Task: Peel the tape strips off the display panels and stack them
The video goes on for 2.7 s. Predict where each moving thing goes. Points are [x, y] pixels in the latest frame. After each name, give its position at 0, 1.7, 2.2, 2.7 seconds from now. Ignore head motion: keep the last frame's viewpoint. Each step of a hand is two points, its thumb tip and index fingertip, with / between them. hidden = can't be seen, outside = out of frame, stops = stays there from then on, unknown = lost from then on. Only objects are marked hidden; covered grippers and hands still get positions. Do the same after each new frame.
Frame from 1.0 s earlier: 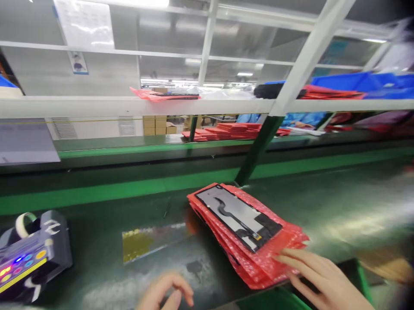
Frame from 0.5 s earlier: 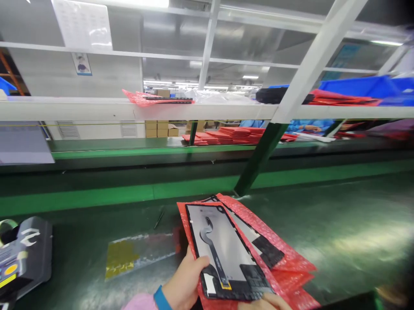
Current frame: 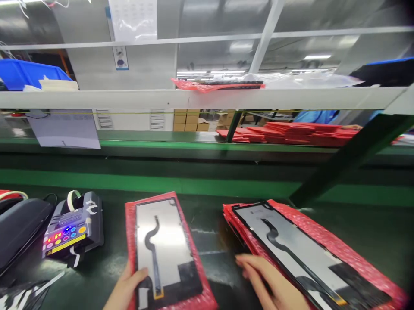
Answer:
display panel on red bubble wrap: [165, 251] [136, 233] [136, 233] [139, 258]
black tweezers: hidden hidden [224, 236] [219, 258]
right hand: [246, 269]/[233, 258] [212, 248]/[209, 244] [209, 245]/[206, 239] [216, 251]/[207, 249]

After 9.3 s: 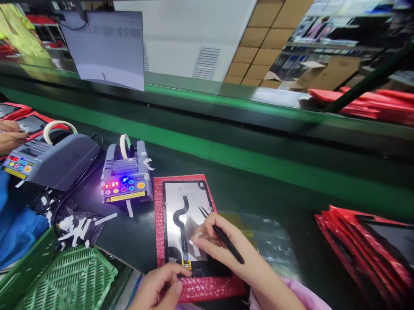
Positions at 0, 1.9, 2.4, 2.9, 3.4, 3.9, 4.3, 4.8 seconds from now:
black tweezers: [222, 235] hidden hidden hidden [237, 248] [194, 215] [191, 212] [210, 188]

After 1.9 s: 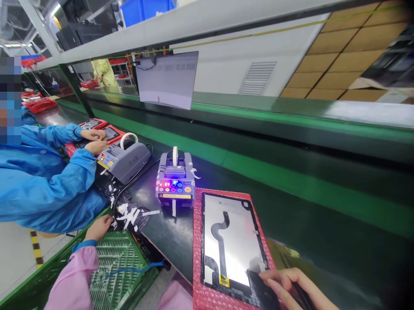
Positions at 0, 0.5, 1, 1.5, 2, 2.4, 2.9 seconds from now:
black tweezers: hidden hidden hidden [292, 278] [235, 231] [232, 227] [258, 208]

